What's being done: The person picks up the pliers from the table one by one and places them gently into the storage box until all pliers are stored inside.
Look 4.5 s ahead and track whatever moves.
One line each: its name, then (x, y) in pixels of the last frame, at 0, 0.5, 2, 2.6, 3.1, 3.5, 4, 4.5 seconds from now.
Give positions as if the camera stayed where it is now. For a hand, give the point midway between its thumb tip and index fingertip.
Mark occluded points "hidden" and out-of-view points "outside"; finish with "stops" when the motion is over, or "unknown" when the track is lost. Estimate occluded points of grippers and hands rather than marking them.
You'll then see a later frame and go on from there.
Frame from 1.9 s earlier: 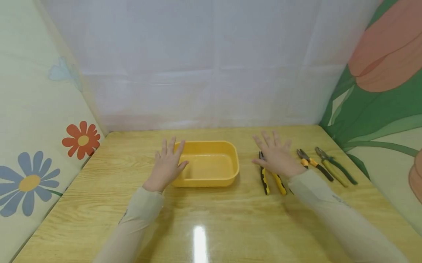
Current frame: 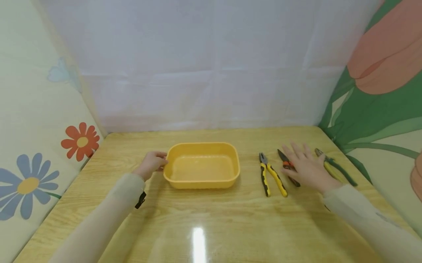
right hand: (286, 158) (299, 159) (292, 164) (283, 166) (271, 173) (266, 173) (263, 177) (262, 180)

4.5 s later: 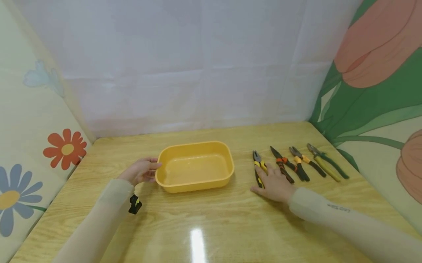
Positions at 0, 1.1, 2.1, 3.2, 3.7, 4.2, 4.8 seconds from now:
yellow and black combination pliers: (260, 167) (261, 166) (260, 164) (253, 158) (241, 157) (228, 156) (216, 155)
right hand: (257, 178) (263, 176) (266, 173) (261, 166) (251, 166) (237, 165) (226, 164)

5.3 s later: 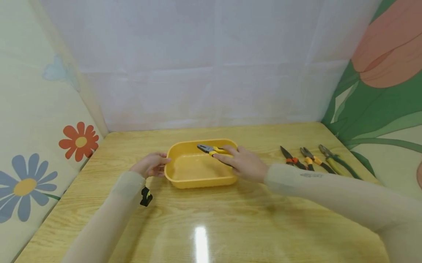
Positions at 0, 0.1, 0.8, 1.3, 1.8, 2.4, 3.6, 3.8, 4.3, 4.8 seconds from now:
yellow and black combination pliers: (217, 153) (215, 154) (203, 160) (196, 167) (194, 172) (194, 174) (198, 173) stops
right hand: (226, 163) (224, 163) (215, 167) (208, 171) (203, 176) (207, 177) (229, 162) (234, 161) (247, 160) (257, 159)

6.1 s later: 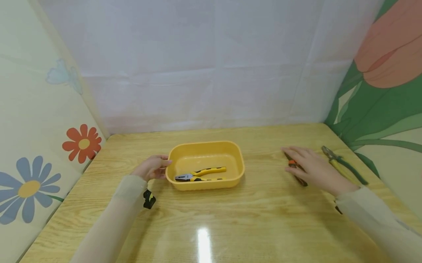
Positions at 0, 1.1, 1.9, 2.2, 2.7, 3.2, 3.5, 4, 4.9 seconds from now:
orange and black needle-nose pliers: (294, 165) (294, 165) (294, 165) (294, 165) (291, 165) (292, 168) (293, 167) (291, 161) (274, 158)
right hand: (289, 160) (301, 167) (295, 170) (295, 169) (296, 169) (297, 165) (299, 164) (298, 162) (283, 160)

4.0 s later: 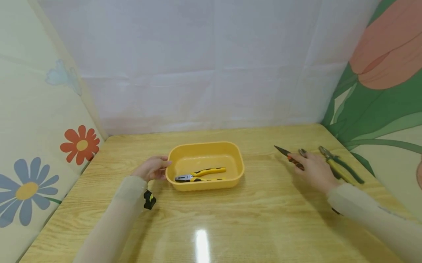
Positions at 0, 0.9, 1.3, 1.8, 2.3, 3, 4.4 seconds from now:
orange and black needle-nose pliers: (294, 159) (279, 154) (270, 156) (261, 155) (254, 152) (240, 150) (221, 152)
right hand: (296, 161) (282, 159) (273, 162) (263, 160) (256, 158) (243, 156) (224, 158)

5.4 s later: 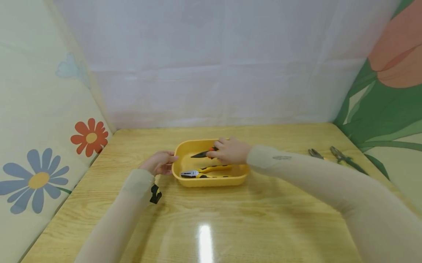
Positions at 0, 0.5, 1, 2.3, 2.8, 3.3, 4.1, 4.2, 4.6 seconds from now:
orange and black needle-nose pliers: (214, 153) (210, 154) (207, 157) (208, 160) stops
right hand: (215, 159) (209, 159) (206, 162) (206, 166) (214, 165) (225, 159) (245, 161) (247, 161) (256, 162)

